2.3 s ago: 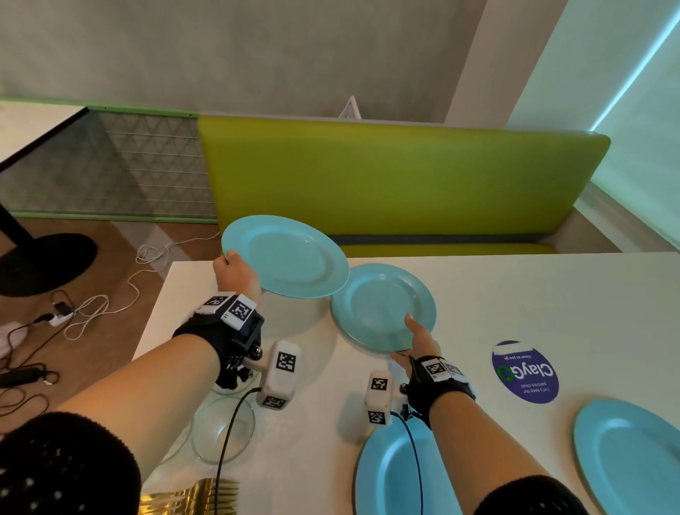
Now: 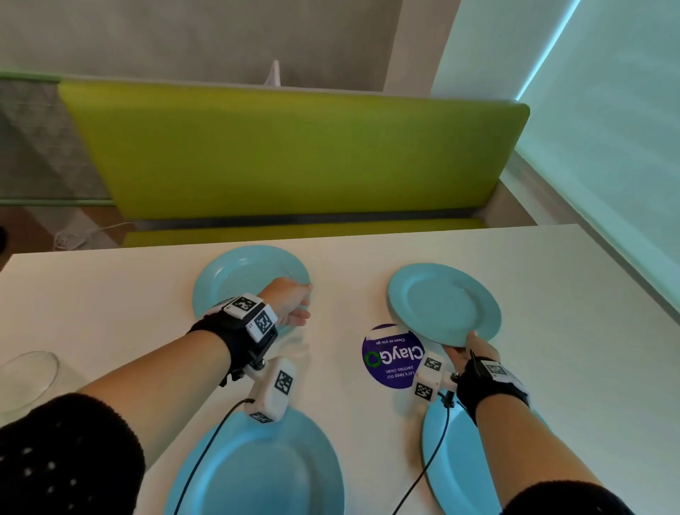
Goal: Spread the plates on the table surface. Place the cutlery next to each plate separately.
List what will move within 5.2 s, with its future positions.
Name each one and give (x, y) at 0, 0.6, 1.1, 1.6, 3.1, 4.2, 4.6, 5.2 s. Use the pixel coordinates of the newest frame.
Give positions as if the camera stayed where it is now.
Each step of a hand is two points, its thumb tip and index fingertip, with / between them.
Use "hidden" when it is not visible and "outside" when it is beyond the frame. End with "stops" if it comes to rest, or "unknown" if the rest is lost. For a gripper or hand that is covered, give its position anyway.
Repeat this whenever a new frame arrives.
light blue plate: (444, 304) (428, 286) (423, 281) stops
left hand: (311, 283)/(308, 286) (294, 283)/(288, 287) (291, 283)/(284, 287) (279, 297)/(274, 302) outside outside outside outside
right hand: (466, 333)/(460, 336) (438, 303)/(437, 316) (426, 300)/(431, 313) (419, 304)/(426, 317) outside outside outside outside

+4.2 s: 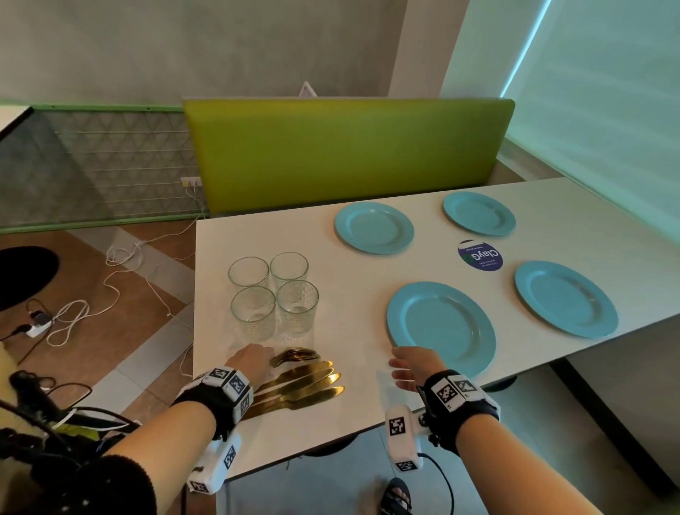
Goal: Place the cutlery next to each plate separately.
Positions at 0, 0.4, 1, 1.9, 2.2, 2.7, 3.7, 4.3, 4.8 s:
bunch of gold forks and spoons: (278, 360) (334, 331) (379, 345) (451, 296) (446, 279) (440, 276) (439, 271) (502, 278) (534, 263)
gold spoon: hidden hidden hidden (477, 292) (500, 300) (487, 309) (487, 307) (501, 321) (501, 321)
left hand: (276, 363)/(270, 358) (334, 343)/(328, 346) (383, 354)/(388, 348) (456, 305)/(460, 299) (450, 285)/(454, 280) (446, 282)/(448, 277) (444, 277)/(445, 272) (509, 283)/(512, 278) (539, 268)/(544, 264)
right hand: (394, 355)/(393, 358) (376, 344)/(377, 350) (388, 342)/(383, 339) (470, 295)/(471, 297) (494, 308)/(496, 311) (482, 317)/(487, 312) (483, 312)/(493, 311) (514, 273)/(514, 277) (538, 259)/(536, 259)

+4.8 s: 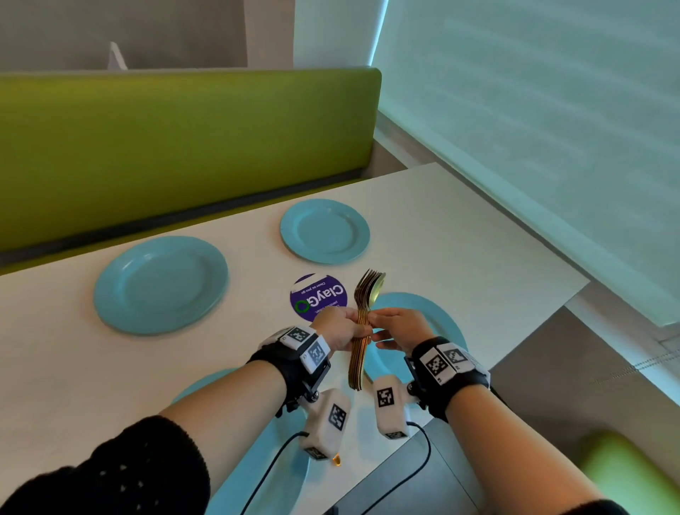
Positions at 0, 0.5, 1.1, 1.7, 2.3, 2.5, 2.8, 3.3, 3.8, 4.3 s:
bunch of gold forks and spoons: (361, 326) (368, 307) (361, 298) (369, 292) (367, 297) (364, 299) (357, 299) (299, 330) (266, 323) (268, 291)
gold spoon: hidden (418, 287) (453, 305) (442, 303) stops
left hand: (368, 331)/(373, 327) (374, 309)/(376, 307) (367, 301)/(368, 297) (376, 294)/(377, 291) (375, 298)/(377, 294) (371, 301)/(373, 297) (365, 310)/(367, 307) (309, 331)/(314, 334) (274, 333)/(278, 341) (272, 298)/(276, 311)
right hand: (368, 316)/(365, 318) (413, 284)/(415, 288) (457, 307)/(456, 311) (449, 310)/(456, 315) (451, 311)/(455, 318) (442, 294)/(451, 308) (377, 282)/(372, 281) (315, 314)/(302, 315) (278, 322)/(273, 322) (294, 300)/(290, 306)

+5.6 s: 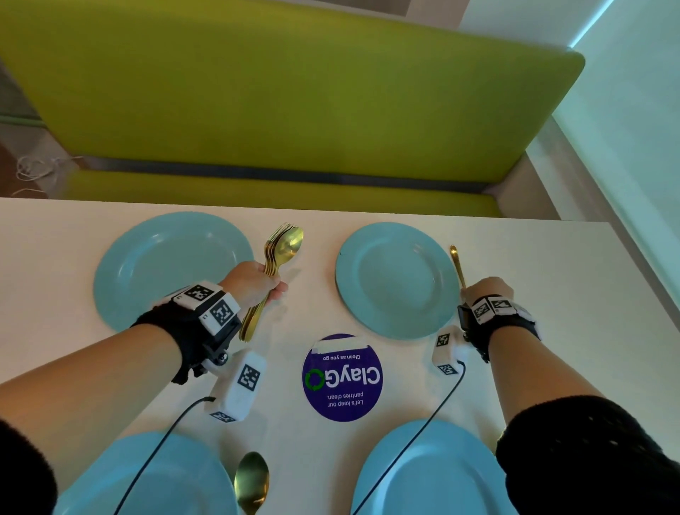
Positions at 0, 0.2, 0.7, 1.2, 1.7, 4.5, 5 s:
bunch of gold forks and spoons: (269, 278) (272, 280) (275, 286) (287, 298) (230, 368) (125, 284) (150, 293)
gold spoon: hidden hidden hidden hidden (265, 373) (259, 278) (248, 280)
left hand: (274, 276)/(282, 283) (278, 278)/(283, 283) (282, 284)/(287, 288) (295, 297)/(300, 301) (250, 383)/(244, 392) (139, 292)/(140, 303) (155, 301)/(149, 314)
right hand: (465, 306)/(466, 305) (470, 295)/(471, 304) (464, 287)/(468, 304) (489, 282)/(491, 294) (301, 361)/(297, 352) (259, 277)/(270, 277) (175, 283)/(174, 277)

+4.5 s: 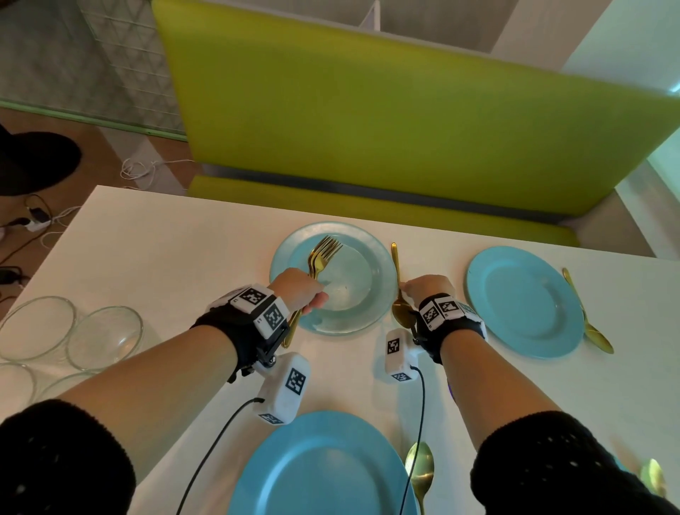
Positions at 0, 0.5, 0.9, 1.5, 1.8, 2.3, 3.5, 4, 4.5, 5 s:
bunch of gold forks and spoons: (309, 280) (341, 289) (353, 293) (347, 266) (333, 269) (333, 272) (338, 280) (304, 324) (185, 349) (159, 254)
gold fork: hidden hidden (354, 305) (409, 288) (448, 286) (442, 285) (457, 285) stops
left hand: (317, 288)/(323, 298) (339, 297)/(346, 308) (360, 301)/(362, 313) (350, 273)/(356, 281) (333, 270)/(342, 282) (333, 269)/(342, 278) (337, 281)/(346, 287) (315, 338)/(319, 349) (185, 369)/(197, 386) (164, 259)/(176, 264)
right hand: (402, 285)/(405, 287) (356, 283)/(350, 278) (367, 295)/(360, 296) (420, 290)/(419, 290) (451, 290)/(464, 301) (444, 299)/(450, 300) (452, 285)/(464, 296) (331, 324)/(324, 317) (188, 371)/(191, 361) (256, 309)/(262, 308)

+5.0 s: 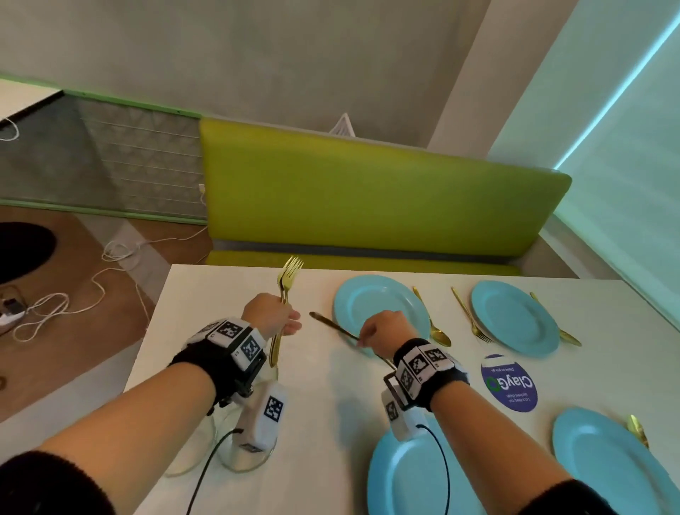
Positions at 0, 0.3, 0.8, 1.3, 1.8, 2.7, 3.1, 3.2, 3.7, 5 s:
bunch of gold forks and spoons: (283, 307) (277, 296) (281, 300) (276, 302) (271, 306) (271, 309) (283, 311) (293, 314) (379, 403) (472, 446)
gold fork: (354, 338) (334, 322) (321, 327) (326, 316) (324, 312) (327, 308) (329, 314) stops
left hand: (291, 310)/(292, 314) (284, 291)/(287, 297) (288, 294)/(290, 295) (280, 300)/(284, 297) (275, 302)/(279, 301) (275, 306)/(278, 304) (288, 308)/(291, 306) (297, 313)/(302, 310) (384, 413)/(393, 406) (478, 447)/(482, 442)
right hand: (360, 339)/(359, 339) (336, 320)/(351, 325) (325, 333)/(332, 337) (330, 321)/(351, 314) (330, 316)/(338, 315) (335, 312)/(335, 314) (331, 313)/(336, 318) (335, 320)/(339, 324) (385, 393)/(384, 417) (553, 485)/(542, 486)

